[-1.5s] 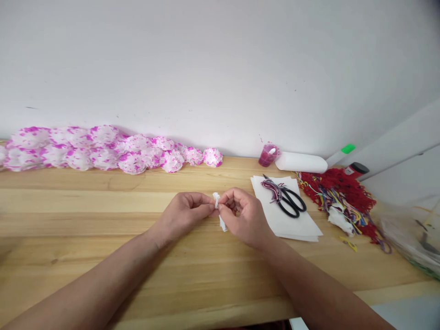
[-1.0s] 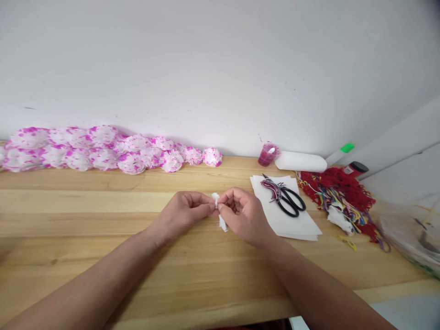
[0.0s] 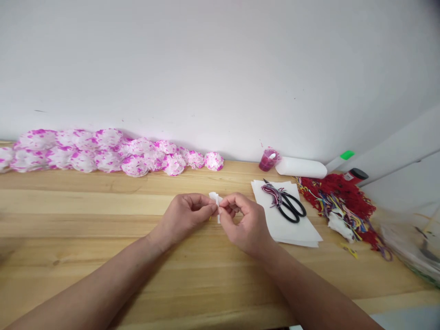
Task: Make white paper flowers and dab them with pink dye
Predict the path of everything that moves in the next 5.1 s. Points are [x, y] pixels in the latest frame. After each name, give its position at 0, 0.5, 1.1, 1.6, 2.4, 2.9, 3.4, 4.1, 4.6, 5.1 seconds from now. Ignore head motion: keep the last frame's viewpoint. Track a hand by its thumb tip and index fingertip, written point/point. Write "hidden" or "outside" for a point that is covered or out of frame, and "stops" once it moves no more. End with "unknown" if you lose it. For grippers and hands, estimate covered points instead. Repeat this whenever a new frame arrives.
right hand: [223, 211]/[221, 209] [223, 208]/[226, 209] [223, 203]/[227, 197] [224, 208]/[222, 208] [223, 203]/[223, 210] [222, 206]/[225, 211] [222, 205]/[225, 212] [222, 209]/[226, 214] [220, 207]/[222, 210] [220, 207]/[222, 211]

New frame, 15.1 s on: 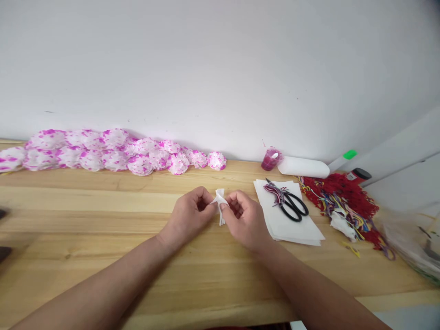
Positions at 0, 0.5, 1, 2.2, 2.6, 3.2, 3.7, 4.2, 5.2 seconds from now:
right hand: [223, 205]/[226, 208] [224, 205]/[227, 210] [223, 203]/[229, 210] [223, 205]/[230, 211] [223, 205]/[228, 210] [224, 205]/[231, 212] [224, 197]/[226, 202] [233, 191]/[235, 198] [225, 204]/[227, 209]

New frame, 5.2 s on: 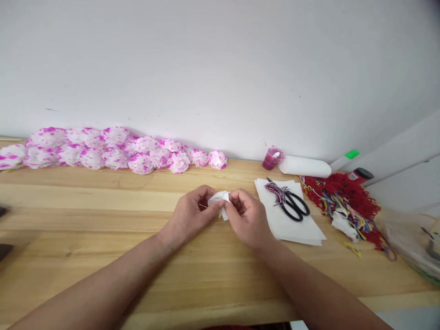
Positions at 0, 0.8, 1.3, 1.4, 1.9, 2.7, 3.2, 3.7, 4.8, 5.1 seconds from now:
right hand: [226, 203]/[228, 208] [227, 205]/[223, 194] [226, 201]/[229, 210] stops

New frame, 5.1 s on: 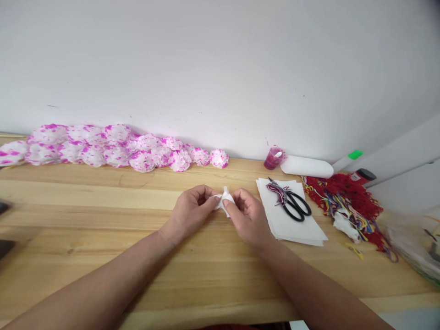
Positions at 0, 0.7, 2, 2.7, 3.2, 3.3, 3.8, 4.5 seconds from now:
left hand: [222, 198]/[217, 202] [222, 198]/[216, 202] [224, 200]/[216, 195] [221, 198]/[214, 182] [219, 193]/[216, 185] [220, 194]/[217, 185] [223, 201]/[219, 187] [221, 198]/[219, 204]
right hand: [226, 200]/[230, 208] [226, 198]/[230, 208] [226, 196]/[230, 203] [233, 193]/[234, 190] [224, 202]/[228, 195] [226, 198]/[231, 196] [226, 195]/[231, 203] [232, 192]/[240, 201]

